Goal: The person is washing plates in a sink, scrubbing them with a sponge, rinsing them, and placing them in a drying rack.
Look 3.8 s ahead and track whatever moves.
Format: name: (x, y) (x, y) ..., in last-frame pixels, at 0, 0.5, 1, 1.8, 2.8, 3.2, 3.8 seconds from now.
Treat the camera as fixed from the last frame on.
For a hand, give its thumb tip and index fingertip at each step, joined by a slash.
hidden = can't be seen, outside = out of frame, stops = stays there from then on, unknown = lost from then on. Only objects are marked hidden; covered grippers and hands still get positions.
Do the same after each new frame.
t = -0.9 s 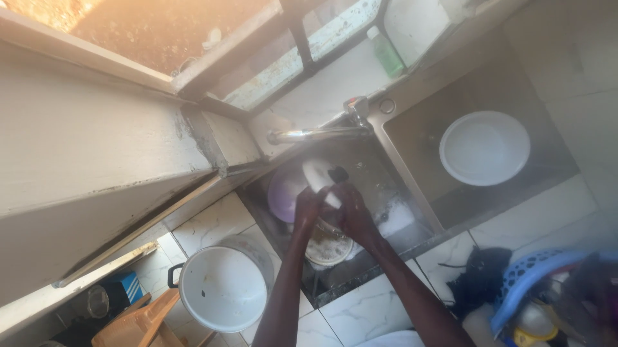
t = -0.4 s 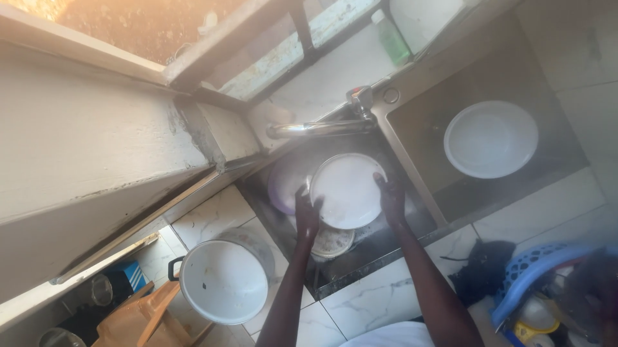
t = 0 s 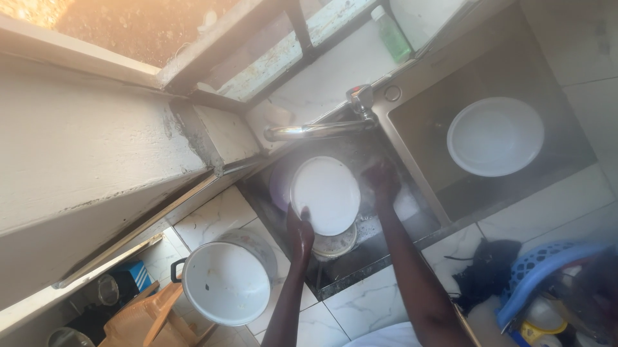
white pot lid with black knob: (325, 196) (318, 197) (316, 200) (311, 204) (342, 198) (331, 204) (457, 154)
left hand: (304, 203)/(292, 196) (289, 200)/(284, 198) (293, 202)/(285, 198) (294, 217)/(277, 207) (319, 209)/(307, 191) (323, 221)/(307, 204) (310, 200)/(298, 191)
right hand: (396, 164)/(387, 161) (314, 177)/(313, 162) (327, 202)/(321, 183) (374, 150)/(372, 148) (298, 233)/(298, 221) (341, 241)/(342, 235) (447, 184)/(462, 199)

